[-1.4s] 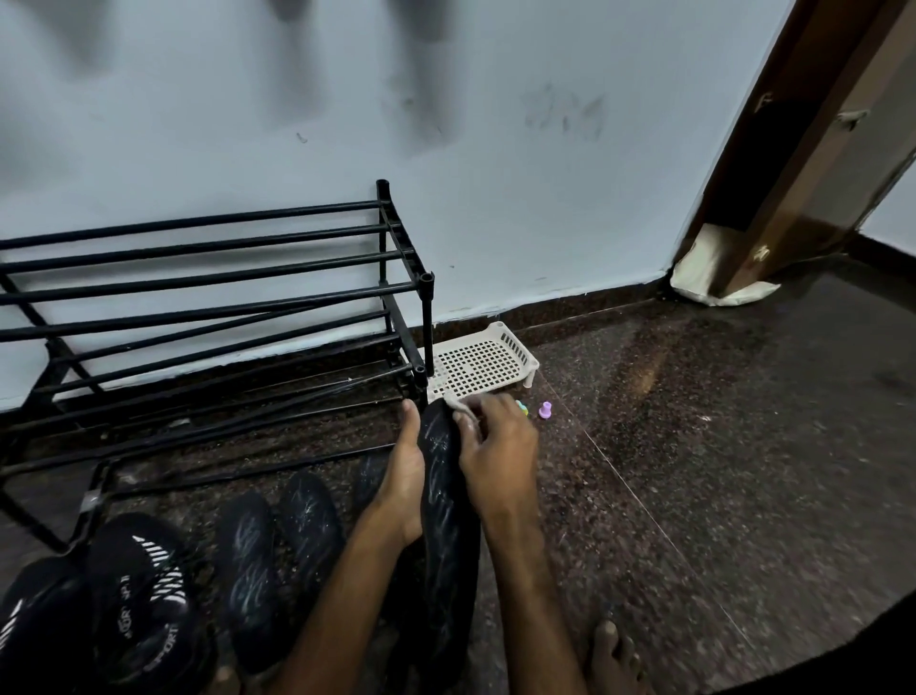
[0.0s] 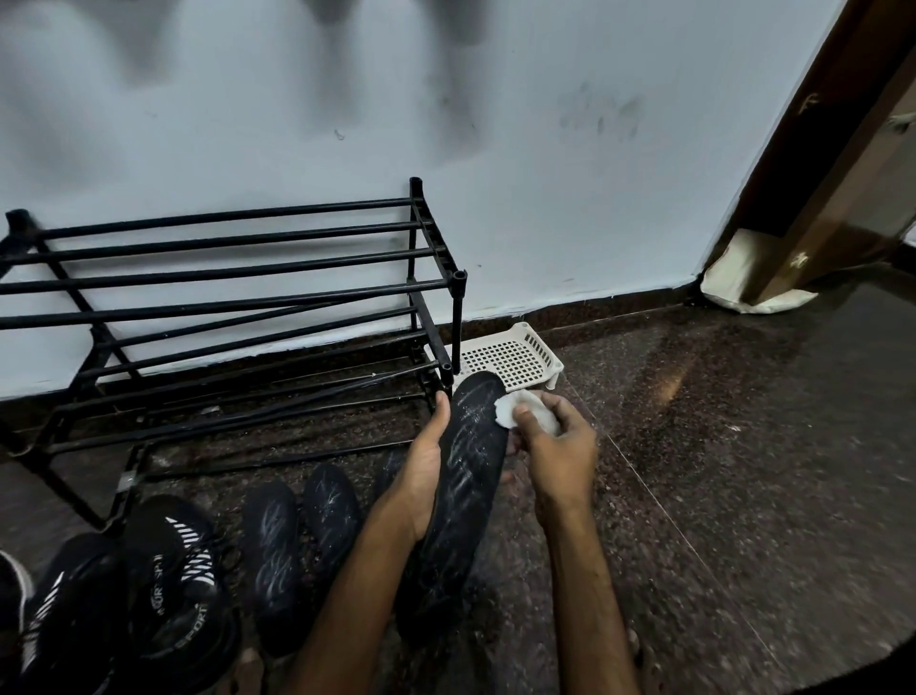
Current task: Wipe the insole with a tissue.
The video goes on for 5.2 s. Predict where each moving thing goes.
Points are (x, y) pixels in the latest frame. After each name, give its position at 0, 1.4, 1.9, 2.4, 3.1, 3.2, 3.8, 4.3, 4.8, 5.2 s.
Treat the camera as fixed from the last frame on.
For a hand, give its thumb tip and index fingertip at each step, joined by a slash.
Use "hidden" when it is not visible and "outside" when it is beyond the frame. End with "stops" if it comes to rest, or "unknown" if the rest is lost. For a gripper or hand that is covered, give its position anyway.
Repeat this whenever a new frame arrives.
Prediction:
black insole: (454, 502) (471, 513) (464, 511) (472, 506) (468, 516) (471, 516) (464, 513) (468, 508) (467, 499) (471, 496)
white tissue: (524, 411) (488, 390) (476, 411) (511, 395) (498, 404) (506, 396) (497, 412) (479, 392) (493, 399) (503, 388)
left hand: (445, 393)/(504, 420) (460, 408)/(511, 416) (451, 405)/(503, 420) (462, 406)/(515, 416) (454, 403)/(516, 420) (461, 408)/(518, 423) (449, 404)/(507, 420) (448, 399)/(502, 412) (444, 390)/(504, 404) (449, 390)/(507, 400)
right hand: (519, 406)/(528, 395) (479, 398)/(482, 385) (472, 418)/(468, 405) (503, 401)/(506, 391) (490, 410)/(490, 398) (500, 398)/(501, 384) (491, 419)/(489, 409) (472, 400)/(471, 385) (485, 403)/(486, 389) (494, 394)/(496, 383)

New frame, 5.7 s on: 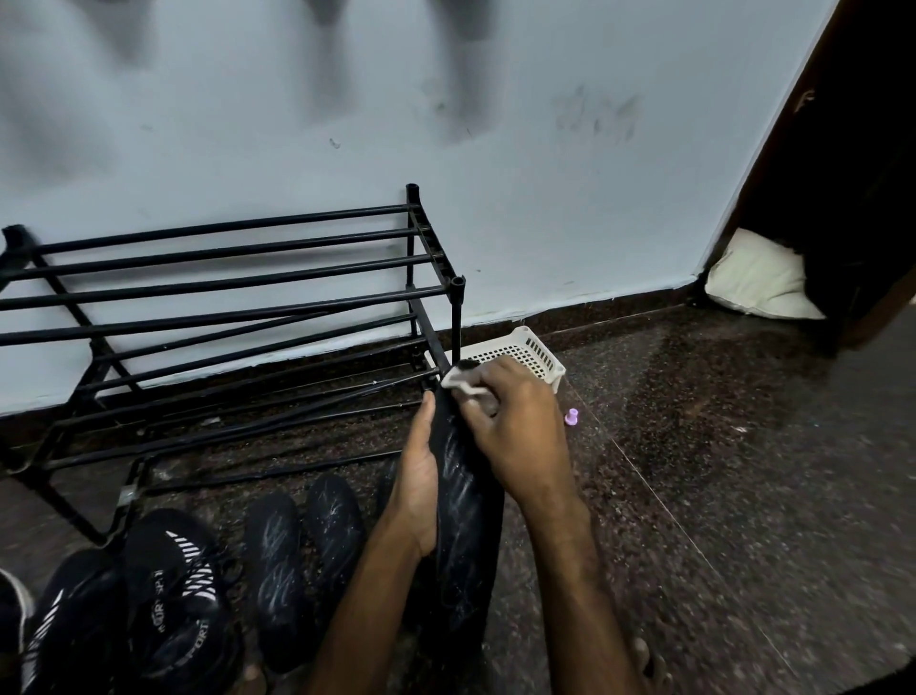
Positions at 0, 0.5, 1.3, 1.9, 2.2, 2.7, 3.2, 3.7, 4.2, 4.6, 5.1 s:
black insole: (468, 509) (446, 506) (444, 513) (441, 517) (439, 517) (442, 516) (437, 515) (448, 517) (440, 517) (458, 501) (451, 494)
white tissue: (465, 384) (469, 404) (468, 397) (445, 424) (436, 416) (468, 400) (475, 414) (465, 391) (493, 405) (497, 395) (480, 437)
left hand: (444, 395)/(501, 410) (416, 399)/(477, 409) (416, 414)/(475, 421) (416, 411)/(474, 424) (416, 410)/(473, 424) (414, 410)/(473, 421) (416, 408)/(473, 422) (428, 411)/(490, 423) (417, 407)/(473, 417) (409, 406)/(488, 424) (410, 408)/(488, 422)
right hand: (460, 394)/(459, 379) (460, 407)/(461, 395) (465, 403)/(466, 389) (439, 429)/(436, 421) (434, 422)/(430, 411) (464, 410)/(460, 398) (467, 421)/(467, 411) (458, 401)/(459, 384) (476, 408)/(479, 398) (487, 400)/(488, 390) (473, 442)/(471, 438)

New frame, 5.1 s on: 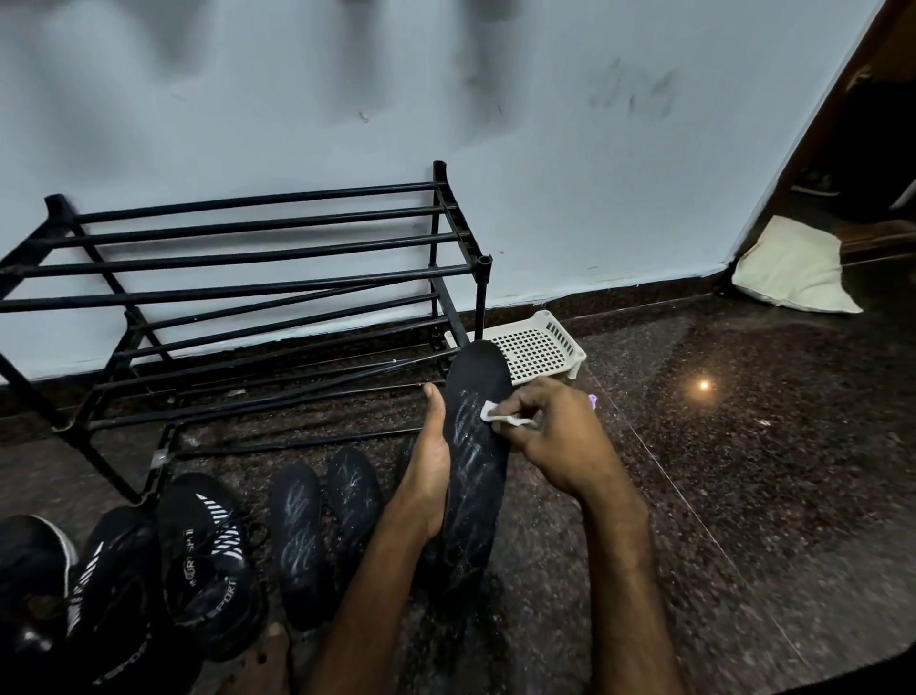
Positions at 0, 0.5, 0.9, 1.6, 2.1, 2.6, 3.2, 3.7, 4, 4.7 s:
white tissue: (502, 416) (511, 383) (494, 402) (486, 390) (465, 404) (506, 373) (512, 383) (480, 409) (500, 414) (508, 361)
right hand: (495, 420)/(494, 416) (505, 396)/(504, 381) (493, 411)/(487, 401) (480, 397)/(480, 384) (458, 411)/(454, 399) (503, 387)/(503, 369) (507, 394)/(504, 379) (471, 415)/(469, 403) (493, 421)/(492, 416) (499, 378)/(499, 359)

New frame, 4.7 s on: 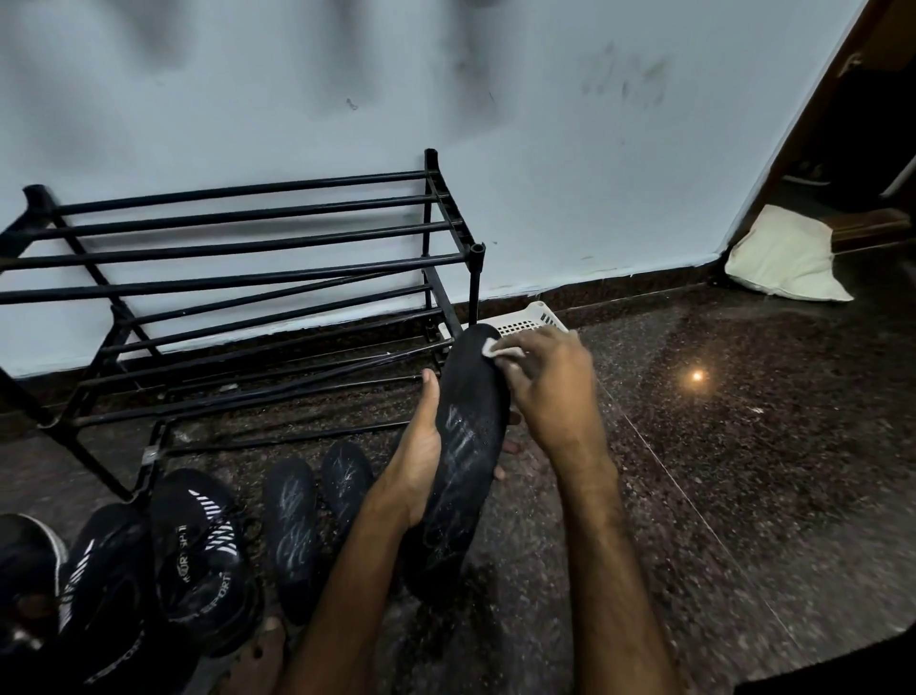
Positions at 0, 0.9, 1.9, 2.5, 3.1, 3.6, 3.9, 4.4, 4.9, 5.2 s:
black insole: (461, 459) (461, 463) (465, 465) (460, 458) (467, 462) (463, 464) (468, 440) (458, 424) stops
white tissue: (502, 350) (476, 378) (508, 361) (494, 378) (506, 357) (520, 385) (517, 358) (492, 386) (485, 393) (488, 381)
left hand: (434, 372)/(509, 397) (443, 376)/(515, 400) (446, 375)/(518, 403) (435, 373)/(511, 403) (447, 378)/(518, 413) (438, 378)/(513, 414) (435, 375)/(515, 411) (416, 367)/(488, 382) stops
right hand: (493, 367)/(492, 348) (474, 383)/(466, 367) (509, 371)/(502, 354) (488, 387)/(480, 373) (507, 369)/(500, 352) (502, 394)/(500, 383) (507, 366)/(508, 352) (488, 398)/(483, 390) (478, 402)/(475, 395) (483, 387)/(482, 378)

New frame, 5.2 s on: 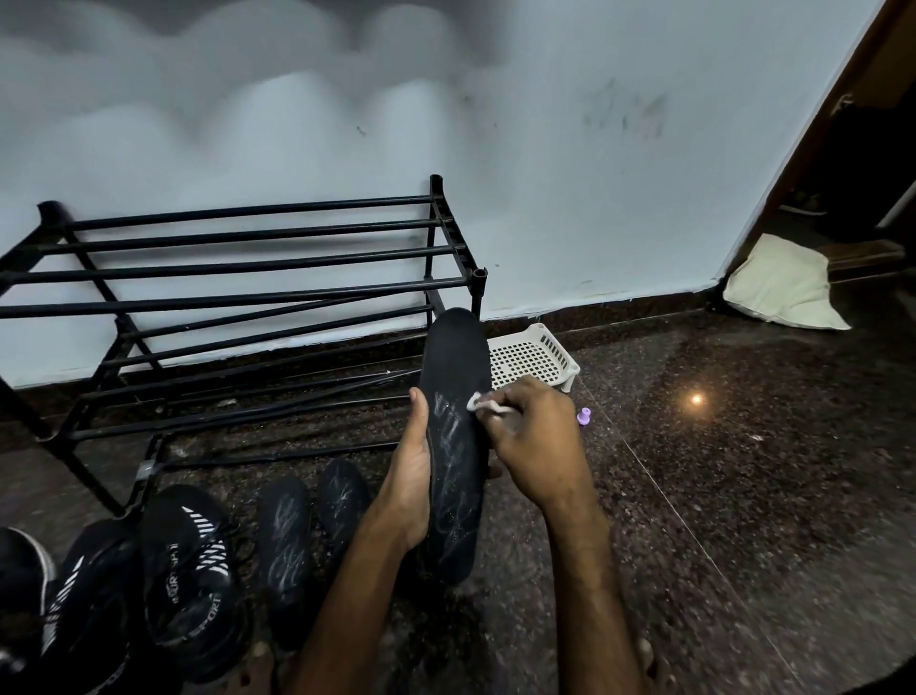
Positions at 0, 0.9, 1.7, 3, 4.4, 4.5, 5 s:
black insole: (455, 444) (458, 453) (462, 450) (470, 456) (477, 465) (477, 460) (475, 457)
white tissue: (488, 406) (474, 409) (469, 402) (496, 390) (513, 377) (491, 385) (506, 410)
left hand: (420, 392)/(490, 403) (420, 391)/(500, 410) (428, 394)/(506, 409) (442, 400)/(510, 421) (456, 401)/(525, 433) (456, 397)/(525, 421) (456, 394)/(524, 423)
right hand: (482, 411)/(482, 402) (468, 415)/(459, 404) (461, 414)/(457, 402) (488, 400)/(485, 386) (513, 388)/(508, 369) (486, 398)/(481, 383) (496, 417)/(492, 406)

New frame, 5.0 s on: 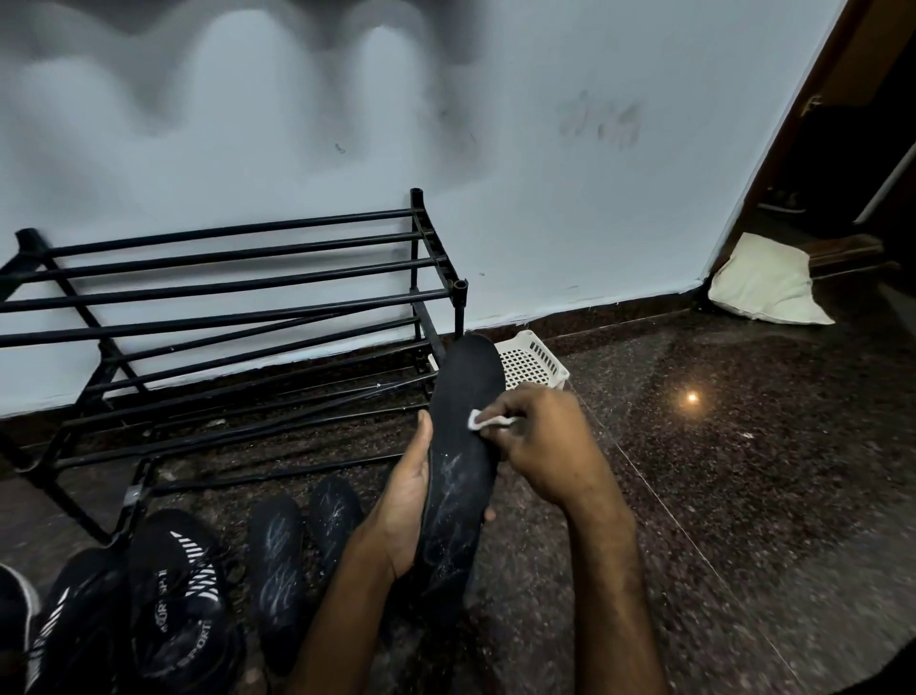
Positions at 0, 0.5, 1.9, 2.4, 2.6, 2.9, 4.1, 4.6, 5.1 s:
black insole: (459, 470) (467, 481) (455, 469) (460, 471) (454, 465) (453, 462) (430, 432) (437, 440) (437, 437)
white tissue: (490, 421) (513, 354) (503, 371) (481, 395) (495, 384) (502, 407) (472, 434) (444, 429) (460, 415)
left hand: (438, 408)/(508, 433) (452, 419)/(519, 456) (436, 404)/(504, 434) (443, 408)/(509, 441) (434, 402)/(501, 434) (427, 399)/(500, 426) (387, 396)/(474, 405) (403, 397)/(480, 407) (405, 397)/(475, 408)
right hand: (480, 428)/(475, 418) (511, 368)/(505, 349) (503, 385)/(498, 366) (478, 405)/(470, 388) (485, 402)/(481, 383) (494, 418)/(492, 405) (461, 441)/(460, 435) (436, 439)/(431, 427) (450, 424)/(448, 410)

